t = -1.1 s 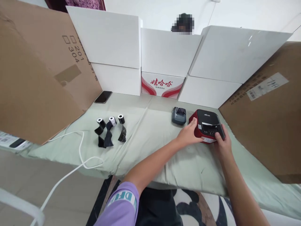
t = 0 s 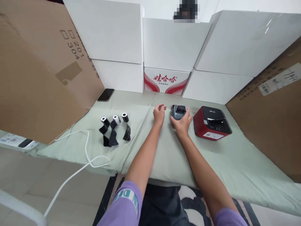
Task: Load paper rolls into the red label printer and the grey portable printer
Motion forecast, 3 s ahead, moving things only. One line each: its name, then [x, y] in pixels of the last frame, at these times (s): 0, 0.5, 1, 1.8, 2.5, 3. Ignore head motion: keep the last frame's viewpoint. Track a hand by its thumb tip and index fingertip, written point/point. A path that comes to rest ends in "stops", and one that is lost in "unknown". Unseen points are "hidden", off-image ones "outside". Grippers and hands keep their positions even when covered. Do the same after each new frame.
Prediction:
grey portable printer: [178, 113] [158, 124] stops
left hand: [163, 107]/[164, 105] [155, 117]/[156, 113] [150, 119]/[155, 116] [152, 121]/[154, 117] [152, 121]/[154, 115] [151, 121]/[154, 114]
right hand: [171, 116]/[188, 107] [150, 131]/[167, 115] [155, 128]/[169, 112] [160, 124]/[171, 111] [172, 119]/[169, 118] [167, 116]/[165, 110]

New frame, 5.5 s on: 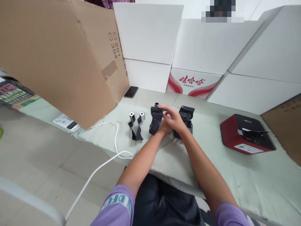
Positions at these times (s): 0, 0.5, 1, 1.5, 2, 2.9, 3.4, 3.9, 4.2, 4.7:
grey portable printer: [185, 123] [185, 123] [185, 123] [185, 123] [185, 131] stops
paper roll with black tail: [157, 112] [181, 117] [187, 117] [185, 117] [185, 119] hidden hidden hidden hidden hidden
left hand: [180, 117]/[181, 112] [177, 122]/[179, 117] [182, 119]/[182, 111] [180, 114]/[180, 114] [179, 120]/[181, 117] [179, 120]/[182, 118] [177, 117]/[177, 115] [180, 119]/[179, 115] stops
right hand: [162, 114]/[156, 107] [188, 117]/[194, 114] [191, 116]/[192, 118] [188, 120]/[189, 118] [188, 123]/[190, 119] [203, 115]/[195, 115] [196, 116]/[194, 116] [188, 120]/[187, 116] stops

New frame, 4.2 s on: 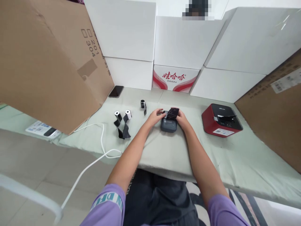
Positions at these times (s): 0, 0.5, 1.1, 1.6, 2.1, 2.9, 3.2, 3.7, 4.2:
red label printer: [222, 121] [222, 121] [222, 121] [222, 121] [222, 121] [222, 121] [222, 121] [222, 119] [213, 122]
grey portable printer: [169, 122] [169, 122] [169, 123] [168, 120] [188, 104] [192, 104] [195, 107] stops
left hand: [165, 114]/[164, 109] [166, 114]/[164, 110] [165, 115]/[164, 110] [165, 115]/[165, 110] [165, 115]/[165, 110] [166, 116]/[166, 111] [166, 116]/[166, 111] [213, 116]/[206, 111] [206, 116]/[196, 107]
right hand: [171, 115]/[170, 109] [171, 115]/[171, 108] [179, 116]/[178, 114] [161, 125]/[177, 116] [182, 110]/[197, 101] [186, 109]/[203, 103] [205, 122]/[223, 113] [210, 123]/[248, 119] [195, 129]/[236, 123]

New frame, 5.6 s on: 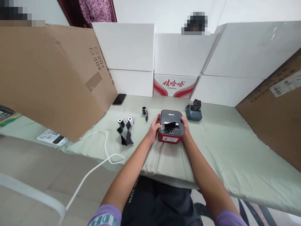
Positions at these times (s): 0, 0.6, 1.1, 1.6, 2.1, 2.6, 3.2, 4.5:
white paper roll with black tail: hidden [170, 123] [170, 123] [170, 123] [150, 106] [139, 114] [141, 116] [141, 116]
white paper roll with black tail: [131, 121] [131, 121] [131, 121] [131, 121] hidden hidden [129, 121] [150, 110]
left hand: [161, 126]/[160, 113] [161, 125]/[160, 114] [160, 123]/[163, 115] [170, 124]/[169, 124] [152, 110]/[150, 103] [142, 116]/[139, 114] [130, 122]/[131, 119] [147, 114]/[152, 109]

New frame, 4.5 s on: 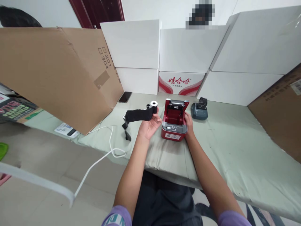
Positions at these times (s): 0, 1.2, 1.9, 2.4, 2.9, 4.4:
white paper roll with black tail: [153, 107] [162, 113] [159, 113] [157, 114] [148, 114] [174, 119]
left hand: [151, 112]/[156, 106] [160, 116]/[157, 112] [157, 117]/[154, 112] [156, 117]/[153, 113] [148, 118]/[151, 111] [173, 121]/[175, 118]

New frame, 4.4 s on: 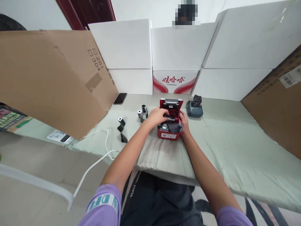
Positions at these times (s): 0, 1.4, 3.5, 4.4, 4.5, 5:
red label printer: [170, 125] [171, 123] [176, 121] [227, 112] [224, 113] [220, 112]
left hand: [169, 120]/[170, 117] [162, 118]/[160, 112] [172, 135]/[161, 116] [228, 123]/[212, 105] [225, 123]/[210, 105] [189, 133]/[192, 125]
right hand: [180, 113]/[178, 111] [179, 118]/[179, 107] [184, 117]/[179, 113] [237, 108]/[235, 109] [234, 108]/[231, 110] [221, 108]/[219, 103]

